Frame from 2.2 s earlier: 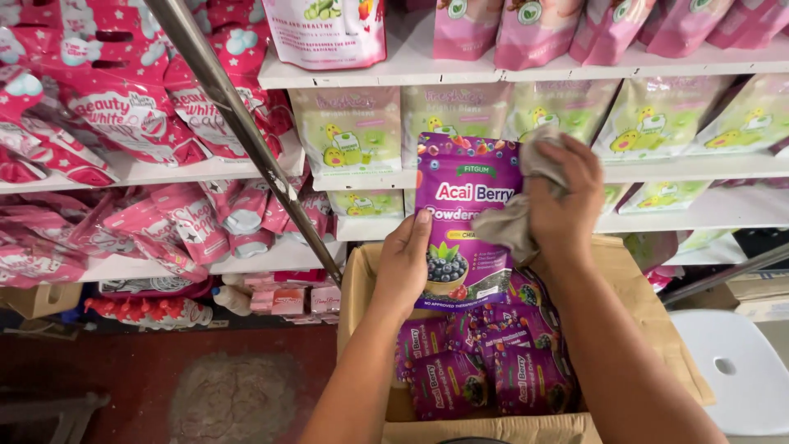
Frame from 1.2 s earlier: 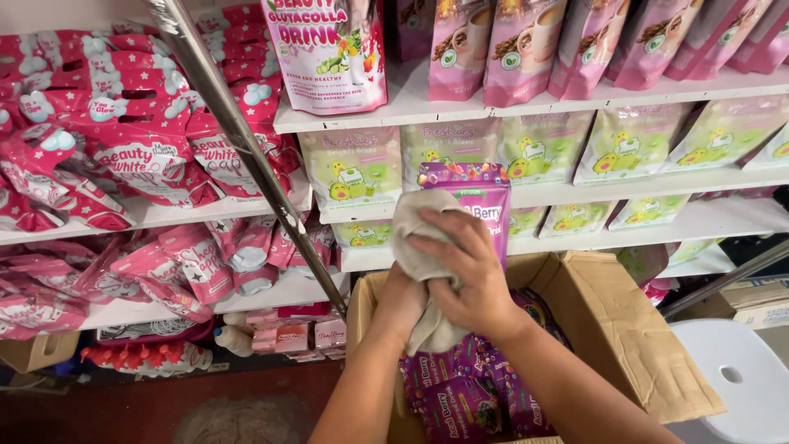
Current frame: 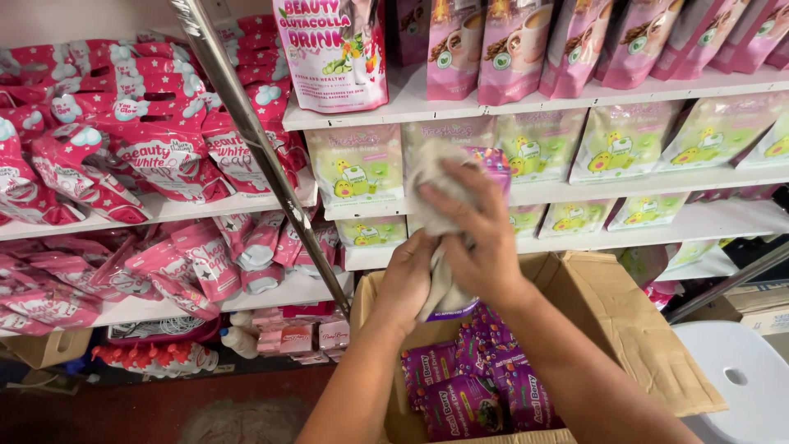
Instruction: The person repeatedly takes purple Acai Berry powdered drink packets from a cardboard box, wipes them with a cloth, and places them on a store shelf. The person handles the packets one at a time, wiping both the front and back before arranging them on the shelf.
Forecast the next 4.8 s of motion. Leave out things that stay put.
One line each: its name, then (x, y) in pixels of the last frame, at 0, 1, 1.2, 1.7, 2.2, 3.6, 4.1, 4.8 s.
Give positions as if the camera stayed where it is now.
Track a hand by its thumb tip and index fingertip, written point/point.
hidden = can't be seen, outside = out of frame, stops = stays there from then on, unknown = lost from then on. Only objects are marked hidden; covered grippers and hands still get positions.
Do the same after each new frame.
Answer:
gray wiping cloth: (439, 210) (519, 272) (534, 265) (424, 209) (499, 181) (479, 203) (528, 166) (527, 156)
purple Acai Berry drink packet: (475, 228) (467, 212) (458, 221) (475, 212) (451, 230) (432, 218) (450, 222) (456, 223)
left hand: (428, 235)/(450, 232) (408, 208)/(379, 193) (400, 214)/(427, 211) (427, 225)/(437, 210) (418, 227)/(440, 222) (397, 217)/(424, 211) (408, 221)/(433, 216) (411, 218)/(439, 210)
right hand: (459, 232)/(429, 191) (503, 198)/(499, 188) (504, 198)/(503, 189) (423, 258)/(396, 225) (492, 198)/(503, 155) (483, 228)/(478, 183) (529, 179)/(543, 133) (534, 161)/(544, 119)

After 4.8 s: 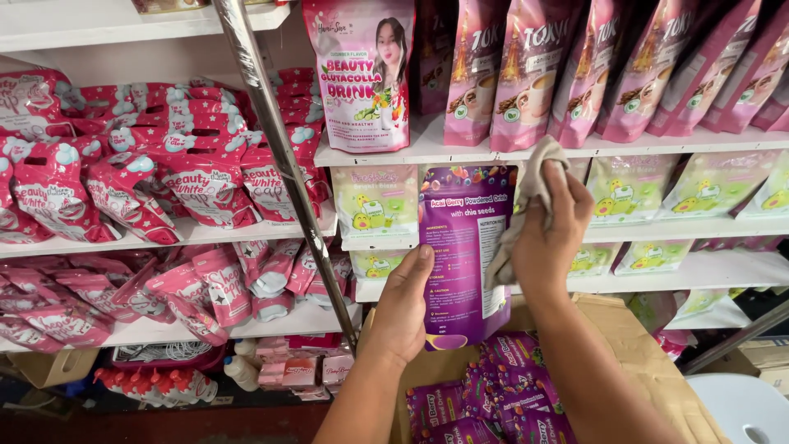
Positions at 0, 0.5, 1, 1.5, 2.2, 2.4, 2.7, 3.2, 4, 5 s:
gray wiping cloth: (533, 197) (505, 217) (415, 222) (481, 199) (426, 307) (434, 261) (498, 206) (547, 183) outside outside
purple Acai Berry drink packet: (466, 255) (449, 244) (414, 203) (370, 211) (379, 184) (399, 184) (435, 147) (416, 75) outside outside
left hand: (424, 249)/(450, 243) (413, 242)/(435, 233) (382, 230)/(405, 214) (318, 212)/(347, 204) (374, 235)/(375, 192) (398, 221)/(390, 180) (385, 182)/(378, 148) (387, 118)/(379, 108) outside outside
right hand: (539, 202)/(548, 165) (517, 227)/(508, 189) (429, 275)/(396, 239) (501, 208)/(494, 177) (375, 216)/(403, 226) (415, 193)/(426, 207) (477, 144)/(471, 136) (529, 134)/(527, 89) outside outside

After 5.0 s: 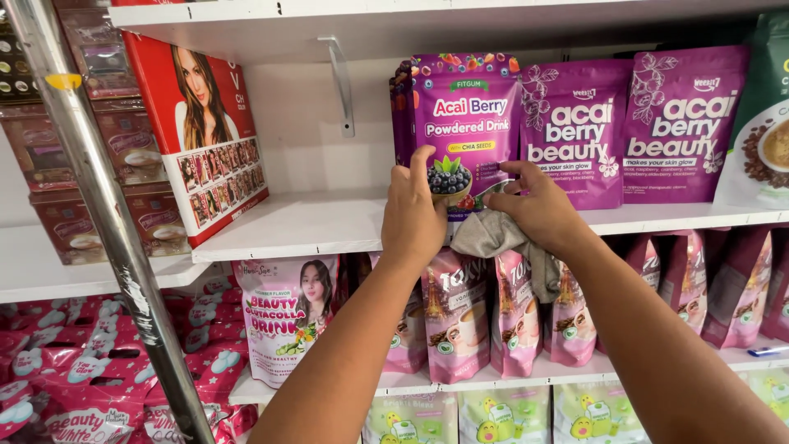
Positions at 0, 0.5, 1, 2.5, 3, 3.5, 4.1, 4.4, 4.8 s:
gray wiping cloth: (499, 238) (499, 237) (501, 242) outside (329, 433) outside outside outside outside
purple Acai Berry drink packet: (466, 136) (463, 137) (464, 140) (399, 201) (399, 201) hidden hidden hidden hidden
left hand: (438, 206)/(430, 149) (438, 201)/(433, 166) (452, 202)/(433, 165) (305, 434)/(331, 398) (267, 440)/(236, 357) outside/(299, 416) outside outside/(431, 440) outside
right hand: (486, 202)/(501, 169) (485, 202)/(491, 198) (478, 208)/(496, 187) outside/(354, 349) outside/(363, 400) outside outside outside outside

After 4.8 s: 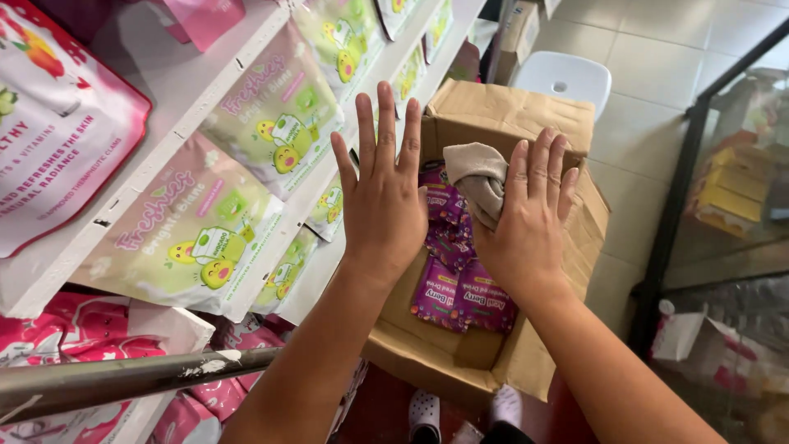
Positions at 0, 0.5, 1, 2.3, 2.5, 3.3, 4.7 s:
gray wiping cloth: (477, 179) (484, 219) (478, 235) (484, 233) (482, 234) (473, 230) (441, 134)
purple Acai Berry drink packet: (506, 224) (506, 224) (506, 224) (506, 224) (506, 224) (458, 213) (399, 179)
left hand: (407, 174)/(411, 99) (438, 209)/(430, 142) (457, 216)/(461, 173) (486, 210)/(459, 194) (479, 214)/(455, 199) (451, 200)/(449, 201) (329, 177)/(348, 168)
right hand: (475, 211)/(527, 143) (483, 244)/(524, 192) (479, 253)/(507, 215) (484, 256)/(493, 217) (482, 254)/(492, 220) (478, 244)/(483, 220) (445, 136)/(442, 88)

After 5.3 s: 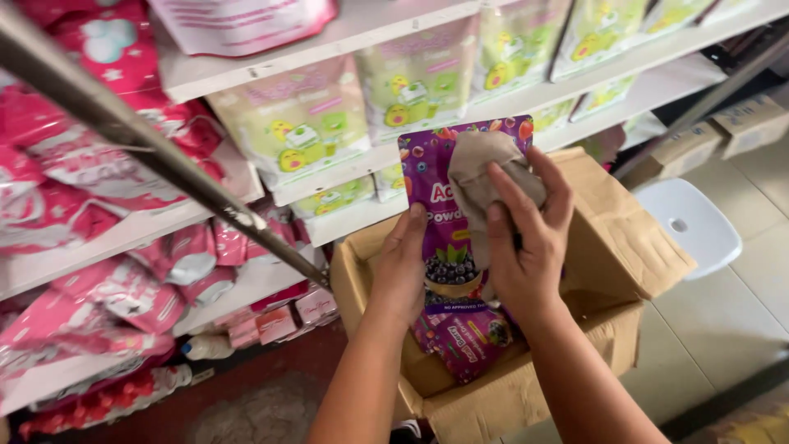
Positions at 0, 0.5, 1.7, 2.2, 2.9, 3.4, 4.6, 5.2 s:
gray wiping cloth: (491, 185) (425, 180) (500, 146) (465, 170) (467, 173) (549, 74) (550, 147) (710, 48)
purple Acai Berry drink packet: (459, 220) (403, 203) (461, 188) (449, 175) (426, 173) (441, 181) (494, 158) (493, 168)
left hand: (416, 211)/(431, 202) (360, 192)/(375, 182) (411, 185)/(422, 166) (406, 179)/(421, 158) (378, 174)/(402, 147) (386, 183)/(402, 155) (466, 173)/(445, 130) (430, 159)/(463, 149)
right hand: (503, 204)/(500, 168) (423, 226)/(414, 186) (519, 184)/(498, 148) (500, 202)/(470, 164) (518, 197)/(490, 169) (558, 108)/(550, 49) (506, 150)/(503, 116) (682, 78)/(710, 26)

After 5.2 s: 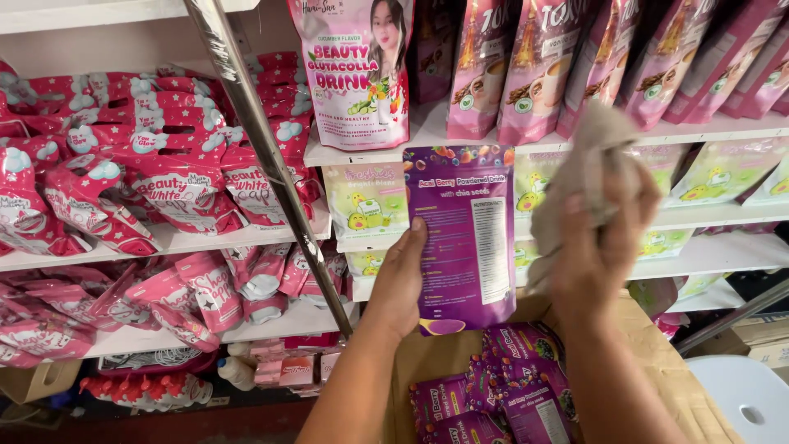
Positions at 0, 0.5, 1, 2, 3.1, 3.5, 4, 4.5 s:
gray wiping cloth: (582, 185) (581, 178) (505, 202) (601, 194) (654, 194) (686, 205) (652, 71) outside
purple Acai Berry drink packet: (461, 239) (472, 239) (463, 224) (495, 209) (628, 172) (610, 155) outside outside
left hand: (418, 221)/(449, 225) (424, 222)/(453, 224) (425, 207)/(457, 209) (461, 192)/(488, 184) (632, 186)/(617, 148) (564, 162)/(542, 134) (455, 25)/(441, 4) outside
right hand: (568, 200)/(581, 173) (586, 189)/(593, 157) (507, 233)/(498, 196) (601, 214)/(610, 179) (613, 222)/(651, 171) (668, 156)/(672, 148) (694, 6)/(713, 20) outside

